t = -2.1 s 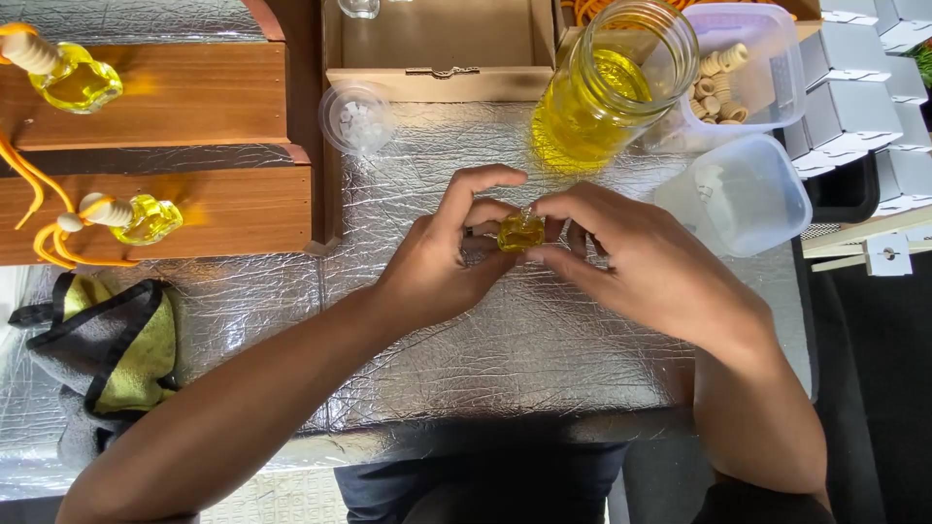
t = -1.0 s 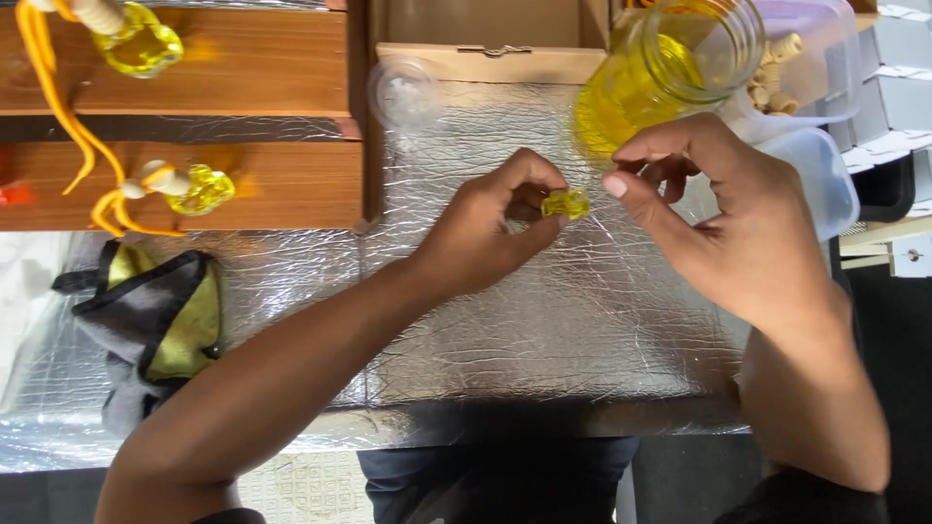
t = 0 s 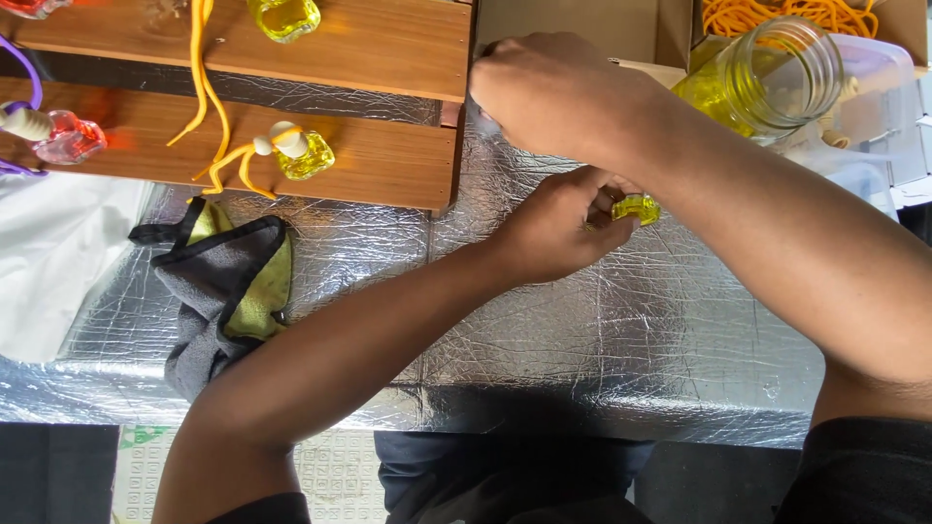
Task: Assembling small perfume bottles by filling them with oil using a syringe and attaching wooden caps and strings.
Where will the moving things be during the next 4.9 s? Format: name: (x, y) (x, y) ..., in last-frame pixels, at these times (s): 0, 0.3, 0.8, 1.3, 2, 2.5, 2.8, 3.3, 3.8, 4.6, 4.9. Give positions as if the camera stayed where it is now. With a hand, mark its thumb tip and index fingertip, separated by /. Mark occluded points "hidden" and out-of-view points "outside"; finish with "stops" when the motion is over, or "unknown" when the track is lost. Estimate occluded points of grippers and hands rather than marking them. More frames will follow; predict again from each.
small glass bottle of yellow oil: (636, 210) (634, 207) (636, 206) (643, 201) (645, 194) (644, 185) (638, 188) (637, 191) (642, 208) (661, 212) (660, 208)
left hand: (633, 228)/(637, 194) (632, 226)/(631, 197) (635, 223)/(626, 196) (643, 216)/(647, 187) (642, 213)/(646, 185) (639, 202)/(641, 176) (636, 205)/(636, 177) (636, 206)/(635, 183) (648, 216)/(647, 194) (652, 198)/(660, 183) (651, 206)/(628, 165)
right hand: (522, 112)/(454, 123) (513, 102)/(451, 118) (532, 68)/(509, 77) (673, 184)/(661, 155) (677, 194)/(678, 169) (649, 215)/(652, 160) (647, 217)/(650, 165) (625, 235)/(641, 162) (625, 244)/(645, 177) (637, 243)/(674, 175) (636, 224)/(683, 165)

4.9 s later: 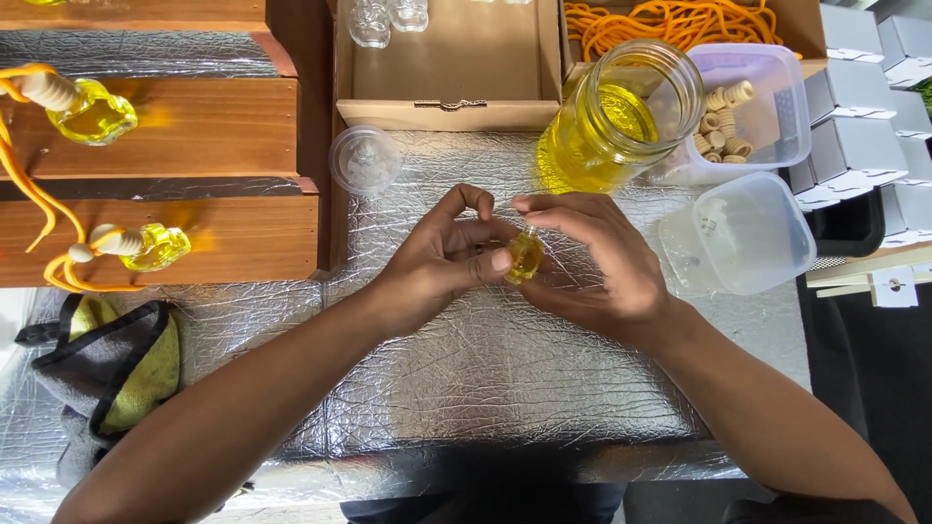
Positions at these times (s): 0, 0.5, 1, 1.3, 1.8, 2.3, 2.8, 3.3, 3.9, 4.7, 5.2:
small glass bottle of yellow oil: (523, 256) (529, 258) (524, 260) (524, 257) (515, 218) (527, 220) (517, 223) (521, 214) (514, 224) (533, 229) (519, 234)
small translucent plastic stopper: (530, 229) (533, 229) (526, 231) (524, 227) (487, 211) (503, 209) (518, 207) (526, 185) (515, 201) (544, 200) (529, 206)
gray and yellow cloth: (108, 370) (108, 370) (108, 370) (108, 370) (108, 370) (108, 370) (108, 370) (108, 370) (108, 370) (108, 370) (149, 406)
left hand: (510, 257)/(491, 214) (498, 241)/(500, 208) (506, 258)/(513, 211) (503, 254)/(515, 207) (504, 247)/(493, 205) (494, 228)/(497, 209) (496, 223)/(501, 201) (500, 227)/(491, 212) (516, 248)/(516, 227) (485, 307)/(464, 311) (132, 399)/(90, 415)
right hand: (504, 274)/(529, 213) (505, 271)/(537, 215) (503, 274)/(529, 218) (508, 272)/(525, 216) (510, 267)/(528, 207) (527, 238)/(543, 194) (519, 253)/(519, 203) (541, 231)/(529, 189) (510, 258)/(524, 201) (524, 254)/(543, 191) (513, 259)/(529, 199)

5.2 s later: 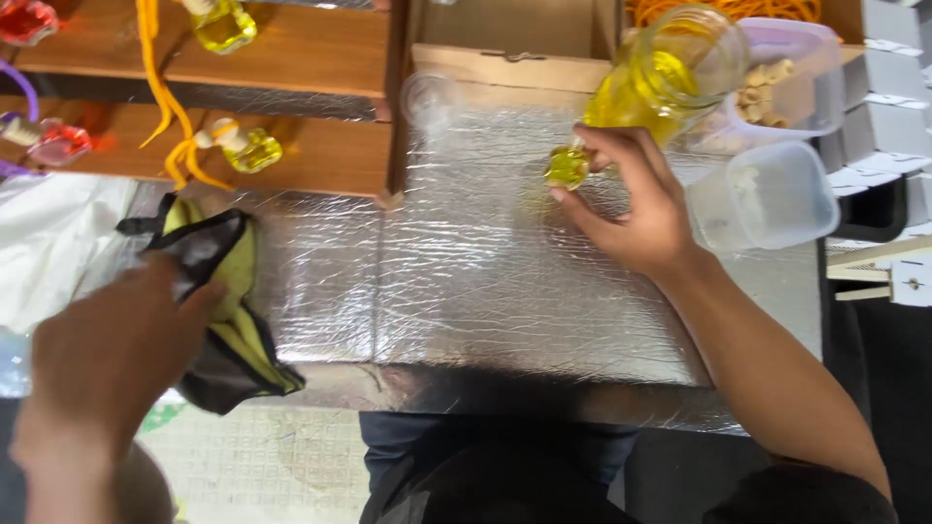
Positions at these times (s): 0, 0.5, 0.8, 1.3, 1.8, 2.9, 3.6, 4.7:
small glass bottle of yellow oil: (566, 166) (560, 164) (578, 157) (545, 189) (545, 191) (533, 170) hidden hidden
small translucent plastic stopper: (578, 141) (570, 139) (592, 130) hidden hidden (524, 158) hidden hidden
gray and yellow cloth: (221, 298) (436, 307) (462, 309) (491, 264) (490, 265) (492, 267) stops
left hand: (215, 283)/(174, 296) (458, 305)/(461, 294) (543, 226)/(545, 208) (496, 173)/(517, 154) (525, 177)/(528, 174) (535, 193)/(544, 167) (533, 179)/(541, 193) (533, 190)/(553, 172)
right hand: (558, 191)/(580, 132) (559, 183)/(573, 124) (569, 180)/(602, 114) (559, 210)/(548, 156) (567, 196)/(556, 173) (554, 188)/(542, 181) (563, 192)/(551, 178) (584, 188)/(557, 175)

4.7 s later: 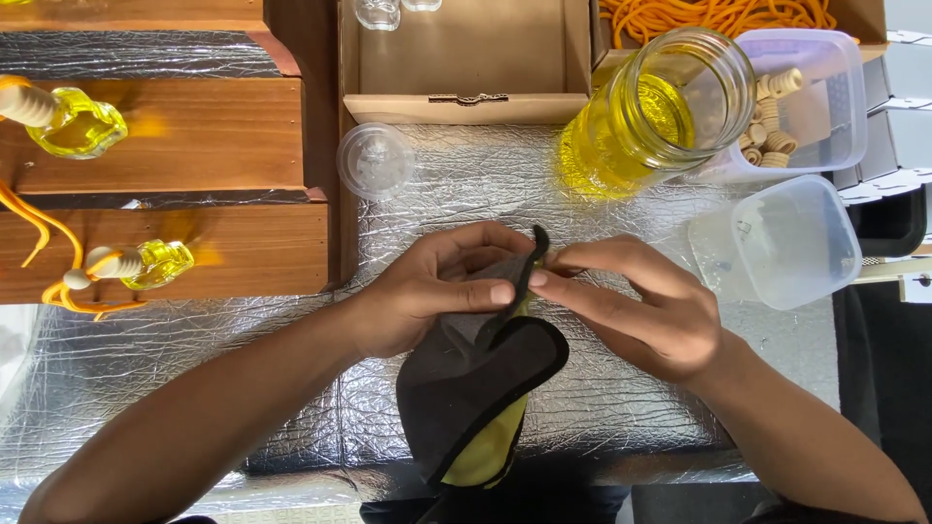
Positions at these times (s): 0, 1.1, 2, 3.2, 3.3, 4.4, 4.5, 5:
small glass bottle of yellow oil: hidden hidden (532, 286) (558, 222) (554, 225) (515, 199) (516, 201) (505, 192)
gray and yellow cloth: (475, 376) (476, 378) (476, 364) (458, 416) (405, 419) (212, 452) stops
left hand: (508, 282)/(531, 244) (519, 290)/(536, 270) (505, 261)/(498, 259) (427, 417)/(478, 399) (402, 436)/(433, 415) (477, 251)/(502, 200) (476, 252)/(501, 204) (479, 259)/(497, 200)
right hand: (570, 283)/(534, 278) (542, 291)/(538, 302) (558, 259)/(544, 243) (596, 228)/(592, 204) (591, 233)/(585, 213) (569, 220)/(538, 202) (572, 228)/(537, 207) (550, 243)/(520, 207)

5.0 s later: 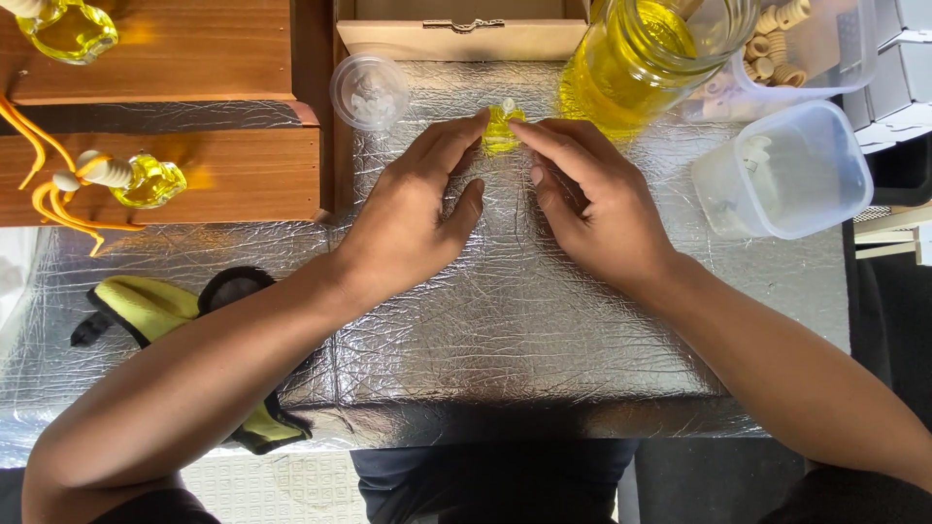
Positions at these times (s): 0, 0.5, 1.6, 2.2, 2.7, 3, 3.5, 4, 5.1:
ribbed wooden cap: hidden hidden hidden hidden hidden hidden outside (588, 176) (531, 207)
left hand: (473, 182)/(490, 117) (471, 186)/(485, 109) (503, 226)/(513, 225) (507, 227)/(518, 222) (508, 226)/(519, 224) (508, 226)/(519, 221) (509, 225)/(520, 222) (520, 214)/(528, 171) (502, 171)/(541, 192)
right hand: (545, 167)/(513, 122) (539, 171)/(511, 112) outside (747, 71)/(703, 57) (748, 73)/(741, 58) (785, 50)/(758, 32) (828, 3)/outside (605, 194)/(586, 149) (539, 233)/(536, 189)

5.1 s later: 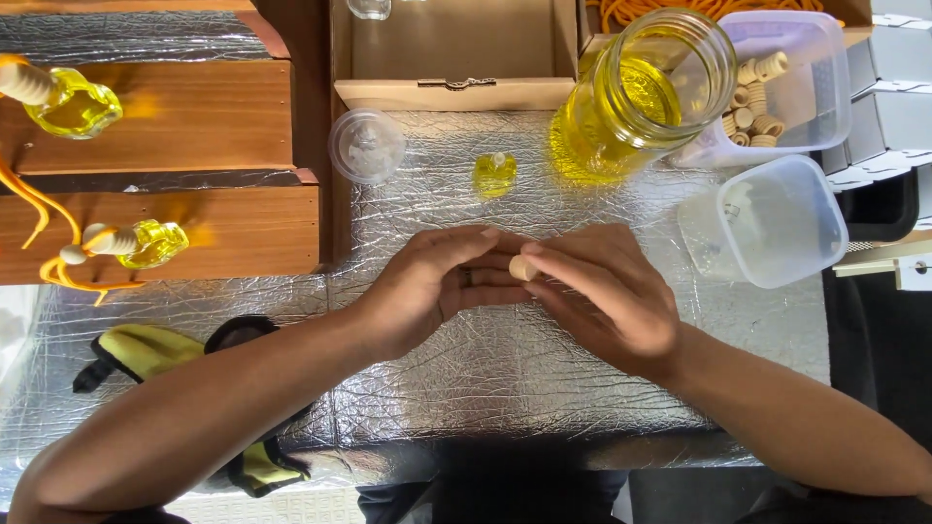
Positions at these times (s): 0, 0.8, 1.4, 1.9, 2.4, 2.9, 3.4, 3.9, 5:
ribbed wooden cap: (523, 266) (526, 243) (524, 248) (516, 257) (516, 253) (511, 268) (513, 262) (510, 263) (521, 255)
left hand: (495, 231)/(533, 245) (474, 237)/(501, 214) (507, 253)/(515, 231) (515, 268)/(508, 260) (509, 271)/(514, 252) (506, 274)/(499, 275) (496, 269)/(495, 264) (498, 271)/(494, 265) (511, 276)/(509, 251)
right hand: (531, 288)/(527, 252) (526, 243)/(524, 237) (539, 253)/(525, 232) (529, 274)/(520, 246) (530, 270)/(520, 242) (528, 281)/(513, 253) (532, 268)/(514, 245) (526, 269)/(511, 248) (532, 282)/(538, 256)

